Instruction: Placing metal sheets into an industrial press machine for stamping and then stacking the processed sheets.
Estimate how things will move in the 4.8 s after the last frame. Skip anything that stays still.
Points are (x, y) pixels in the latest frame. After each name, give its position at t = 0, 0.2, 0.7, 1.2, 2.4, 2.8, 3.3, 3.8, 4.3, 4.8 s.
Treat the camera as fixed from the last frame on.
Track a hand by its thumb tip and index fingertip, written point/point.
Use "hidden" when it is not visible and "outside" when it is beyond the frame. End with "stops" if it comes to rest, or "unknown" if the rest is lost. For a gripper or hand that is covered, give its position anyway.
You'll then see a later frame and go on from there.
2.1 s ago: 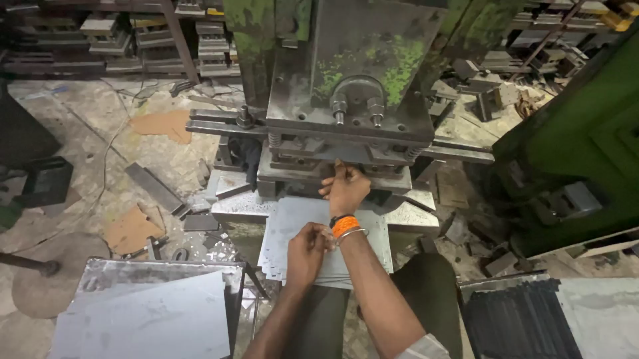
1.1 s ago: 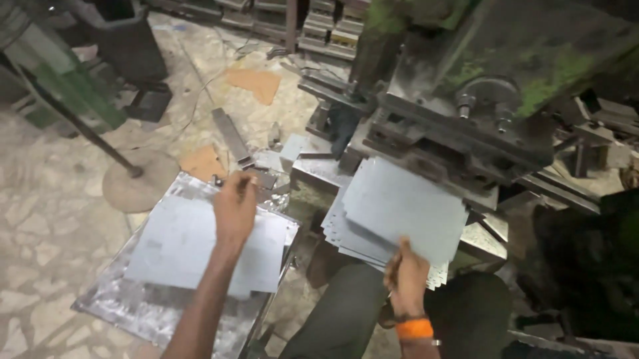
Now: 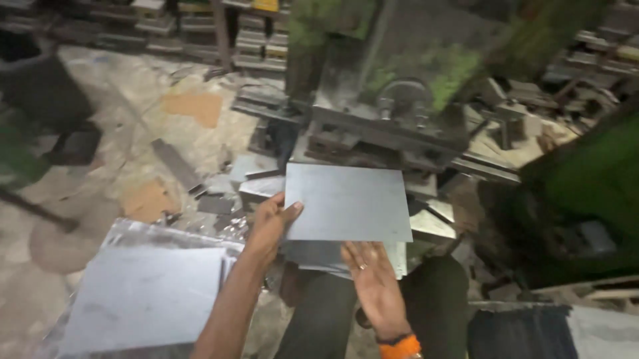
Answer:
grey metal sheet: (347, 203) (370, 192) (370, 153) (382, 152) hidden (366, 182) (353, 240) stops
grey metal sheet: (148, 299) (148, 299) (148, 299) (148, 299) (148, 299) (148, 299) (164, 308) (283, 237) (370, 185) (379, 155)
left hand: (298, 209)/(300, 195) (323, 182)/(324, 178) (335, 199)/(346, 207) (351, 205)/(357, 210) (345, 208)/(353, 211) (257, 196)/(266, 197) (222, 272)/(181, 256) (225, 253)/(233, 245) (303, 185)/(311, 187) (322, 221)/(331, 217)
right hand: (371, 260)/(371, 244) (377, 219)/(381, 230) (369, 163)/(363, 161) (376, 163)/(371, 169) (373, 168)/(371, 168) (374, 206)/(369, 213) (234, 328)/(237, 310) (356, 260)/(352, 252) (367, 208)/(365, 208) (369, 167)/(366, 167)

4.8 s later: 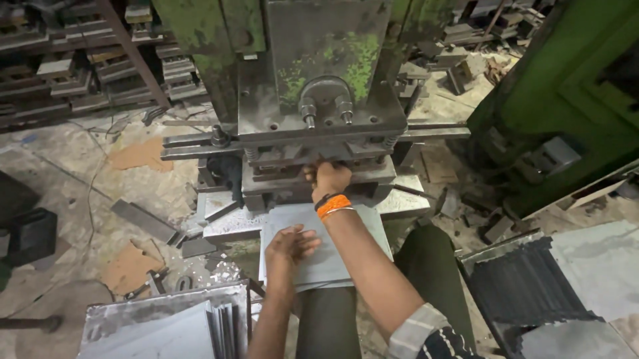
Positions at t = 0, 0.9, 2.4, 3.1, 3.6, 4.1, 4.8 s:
grey metal sheet: (326, 152) hidden (317, 249) stops
grey metal sheet: (155, 336) (155, 336) outside (317, 199) (324, 179) (330, 151) (326, 151)
left hand: (291, 234)/(300, 226) (293, 236)/(300, 232) (178, 308)/(141, 302) (278, 224)/(280, 215) (270, 195)/(276, 193) (317, 224)/(327, 223) (319, 226)/(325, 225)
right hand: (323, 163)/(320, 165) (322, 168)/(317, 173) (228, 343)/(221, 329) (334, 237)/(336, 234) (329, 198)/(330, 207) (328, 161)/(322, 161) (322, 167)/(319, 170)

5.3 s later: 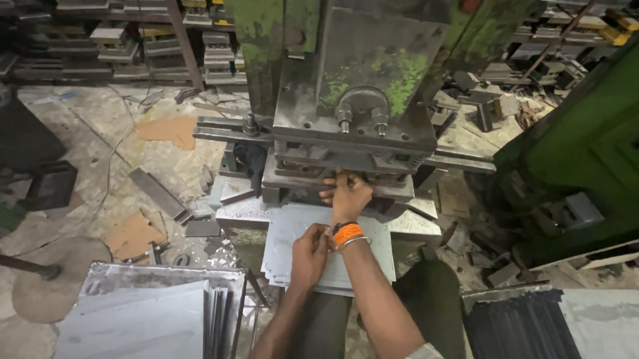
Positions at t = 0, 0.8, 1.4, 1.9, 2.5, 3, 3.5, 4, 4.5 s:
grey metal sheet: (345, 162) (318, 199) (278, 299) stops
grey metal sheet: (135, 323) (135, 323) (135, 323) outside (144, 358) (146, 349) (171, 333) outside (193, 352)
left hand: (328, 233)/(334, 233) (244, 229)/(253, 226) (190, 300)/(152, 285) (79, 332)/(39, 333) (178, 321)/(124, 324) (84, 352)/(67, 353) (99, 349)/(95, 344) outside (201, 300)/(157, 288)
right hand: (339, 174)/(334, 177) (345, 211)/(340, 214) (236, 347)/(236, 330) outside/(212, 345) (224, 357)/(222, 331) (224, 348)/(227, 335) (228, 297)/(236, 288) (250, 331)/(253, 327) (247, 337)/(241, 325)

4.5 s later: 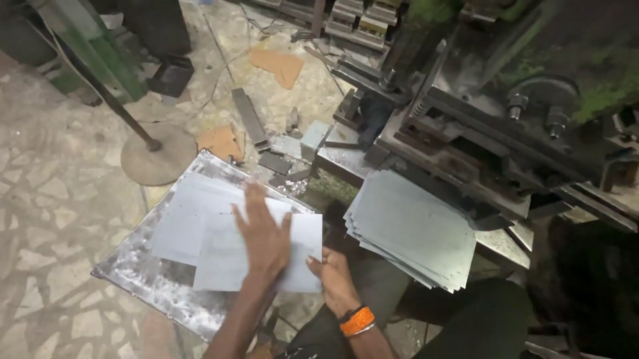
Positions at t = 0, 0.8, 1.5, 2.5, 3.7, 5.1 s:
grey metal sheet: (260, 252) (269, 231) (271, 222) (235, 246) (426, 206) (471, 158)
left hand: (289, 213)/(259, 185) (213, 210)/(212, 202) (206, 208)/(198, 207) (206, 169)/(155, 159) (374, 188)/(378, 179) (394, 220)/(401, 220)
right hand: (309, 263)/(305, 251) (319, 212)/(332, 218) (324, 214)/(339, 219) (298, 246)/(299, 243) (419, 254)/(423, 246) (462, 165)/(450, 171)

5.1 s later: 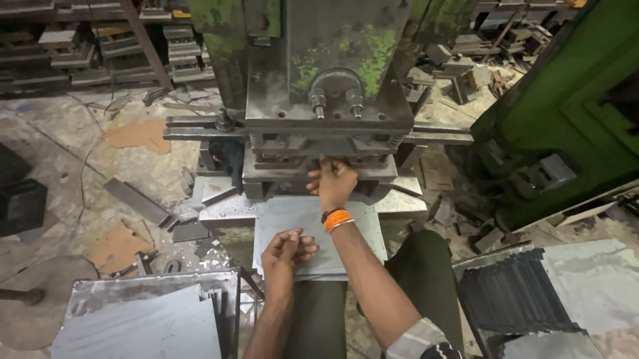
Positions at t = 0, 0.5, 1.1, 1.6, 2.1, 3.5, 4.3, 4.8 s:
grey metal sheet: (329, 148) (324, 151) (321, 185) (319, 215) (324, 240) stops
grey metal sheet: (142, 327) (142, 327) (142, 327) (142, 327) outside (337, 148) (336, 152) (335, 154)
left hand: (292, 237)/(301, 232) (290, 223)/(296, 221) (295, 225)/(302, 222) (180, 249)/(180, 242) (201, 294)/(170, 267) (313, 222)/(315, 218) stops
right hand: (324, 157)/(320, 167) (319, 162)/(317, 168) (330, 157)/(325, 157) (327, 246)/(328, 264) (235, 350)/(230, 340) (334, 162)/(332, 160) (333, 162)/(331, 169) (331, 164)/(328, 172)

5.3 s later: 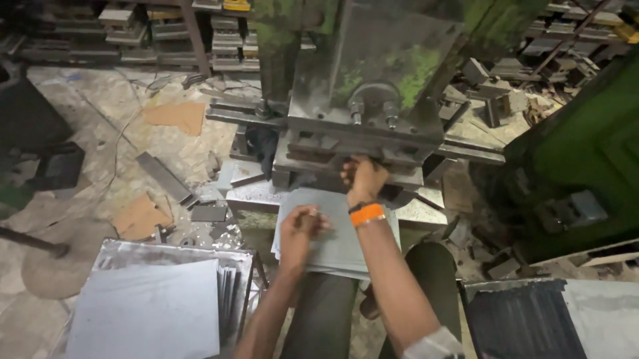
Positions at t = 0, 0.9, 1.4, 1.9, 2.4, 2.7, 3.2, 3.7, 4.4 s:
grey metal sheet: (351, 171) (336, 234) stops
grey metal sheet: (148, 311) (148, 333) (274, 232) (340, 163) (356, 151) (358, 149) (355, 150) (345, 156) (319, 214)
left hand: (314, 209)/(321, 208) (226, 271)/(197, 244) (239, 248)/(237, 230) (275, 181)/(296, 183) (321, 220)/(326, 220) (321, 220)/(327, 220) (320, 223)/(327, 222) (317, 223)/(322, 222) (211, 219)/(220, 218)
right hand: (356, 158)/(355, 159) (230, 323)/(231, 322) (356, 262)/(340, 244) (351, 178)/(353, 185) (353, 163)/(348, 159) (351, 160)/(348, 167) (349, 162)/(345, 170) (346, 166)/(343, 172) (337, 246)/(333, 256)

